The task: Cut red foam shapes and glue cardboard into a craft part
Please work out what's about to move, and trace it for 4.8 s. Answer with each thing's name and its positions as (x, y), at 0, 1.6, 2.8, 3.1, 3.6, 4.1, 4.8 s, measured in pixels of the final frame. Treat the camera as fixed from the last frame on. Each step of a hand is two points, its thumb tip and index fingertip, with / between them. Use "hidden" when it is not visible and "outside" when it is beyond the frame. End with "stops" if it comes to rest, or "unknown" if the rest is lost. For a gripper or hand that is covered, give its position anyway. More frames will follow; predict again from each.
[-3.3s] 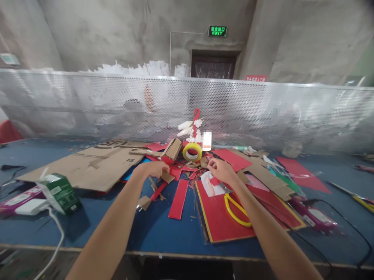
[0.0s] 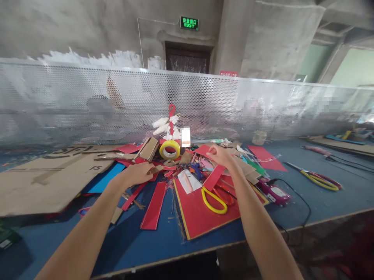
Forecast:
brown cardboard strip: hidden (209, 160) (172, 159) (171, 159) (171, 159) stops
L-shaped red foam sheet: (217, 167) (233, 155) stops
right hand: (207, 154)/(209, 153) (210, 158)/(210, 153) (170, 168)/(170, 159) (170, 171)/(171, 158) (170, 173)/(170, 158) stops

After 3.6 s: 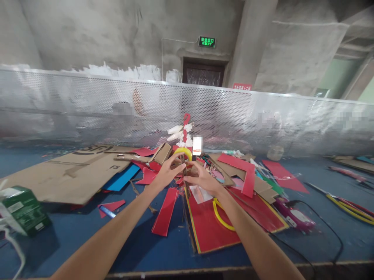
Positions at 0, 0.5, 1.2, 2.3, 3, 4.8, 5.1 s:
cardboard craft part with long looped handle: (153, 159) (153, 159) (153, 159) (153, 159) (151, 158) (170, 156) (155, 153)
brown cardboard strip: (186, 166) (183, 166) (183, 169) (186, 172) (188, 171) (197, 159) (197, 172)
brown cardboard strip: (183, 163) (182, 163) (181, 165) (161, 196) stops
left hand: (186, 165)/(185, 154) (184, 163)/(183, 154) (183, 162)/(182, 154) (149, 157)/(146, 155) (144, 155)/(141, 159) (167, 155)/(163, 164) (154, 150)/(153, 156)
right hand: (184, 179)/(184, 165) (184, 180)/(183, 162) (184, 181)/(182, 163) (187, 177)/(186, 169) (188, 176)/(186, 169) (190, 168)/(193, 161) (194, 168)/(195, 164)

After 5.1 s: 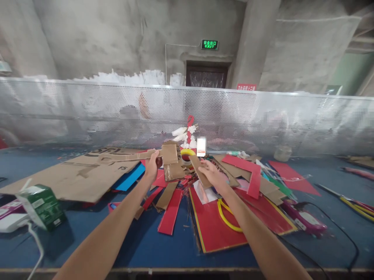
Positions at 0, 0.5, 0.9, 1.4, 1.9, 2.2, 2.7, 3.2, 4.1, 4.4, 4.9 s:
cardboard craft part with long looped handle: (161, 154) (163, 155) (166, 155) (159, 153) (165, 154) (169, 157) (176, 160) stops
blue hot glue gun: hidden hidden (212, 182) (212, 173) (214, 152) (212, 154) (207, 159) stops
brown cardboard strip: (200, 172) (194, 185) (189, 196) stops
left hand: (159, 151)/(158, 157) (160, 152)/(160, 157) (164, 153)/(164, 157) (158, 150)/(160, 154) (165, 152)/(165, 152) (168, 154)/(170, 155) (177, 160)/(179, 158) stops
right hand: (198, 168)/(199, 165) (192, 182)/(190, 176) (207, 173)/(210, 172) (210, 172)/(214, 169) (211, 160)/(213, 160) (208, 162)/(210, 166) (202, 162)/(203, 164) (203, 161)/(204, 165) (204, 161)/(204, 165) stops

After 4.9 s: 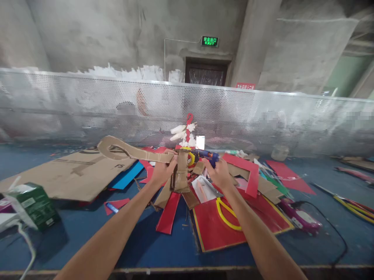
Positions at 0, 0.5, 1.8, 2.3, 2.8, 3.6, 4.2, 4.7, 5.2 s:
cardboard craft part with long looped handle: (174, 158) (174, 157) (173, 156) (172, 155) (162, 151) stops
blue hot glue gun: (209, 156) (211, 156) (210, 156) (208, 157) (203, 164) (196, 170) (199, 168) (199, 169) (202, 167)
left hand: (175, 156)/(177, 156) (173, 155)/(176, 156) (173, 154)/(174, 154) (172, 153)/(173, 154) (162, 150)/(164, 153) (161, 150)/(161, 156) (160, 150)/(161, 155) stops
right hand: (204, 159)/(204, 161) (206, 158)/(205, 160) (205, 158)/(204, 160) (203, 160)/(204, 166) (202, 167)/(203, 173) (194, 174)/(197, 176) (196, 173)/(201, 176) (196, 173)/(201, 177) (200, 172)/(203, 172)

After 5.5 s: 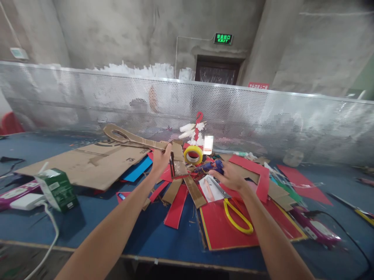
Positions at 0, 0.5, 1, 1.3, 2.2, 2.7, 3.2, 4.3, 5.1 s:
cardboard craft part with long looped handle: (170, 147) (172, 148) (172, 148) (172, 148) (176, 150) (188, 157) (185, 155) (182, 154) (163, 145)
blue hot glue gun: (212, 166) (206, 169) (202, 170) (204, 170) (218, 158) (221, 156) (224, 154) (221, 152) (221, 167)
left hand: (169, 145)/(171, 150) (170, 146)/(170, 151) (171, 146)/(170, 152) (171, 146)/(171, 152) (176, 148)/(178, 149) (188, 156)/(191, 156) (185, 153)/(187, 154) (182, 149)/(181, 152) (161, 140)/(160, 144)
right hand: (209, 171)/(212, 171) (204, 173)/(207, 172) (200, 174)/(202, 171) (201, 174)/(204, 172) (214, 163)/(214, 166) (217, 158)/(218, 162) (219, 156)/(220, 164) (217, 156)/(220, 167) (219, 174)/(228, 177)

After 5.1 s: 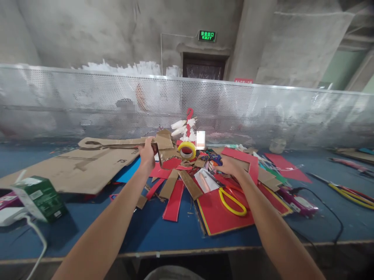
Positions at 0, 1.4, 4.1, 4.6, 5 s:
cardboard craft part with long looped handle: (155, 142) (158, 143) hidden (177, 149) (178, 149)
brown cardboard strip: (190, 184) (197, 166) stops
right hand: (213, 167)/(221, 168) (199, 165)/(197, 161) (193, 159)/(195, 160) (191, 161)/(193, 162) (190, 163)/(191, 163)

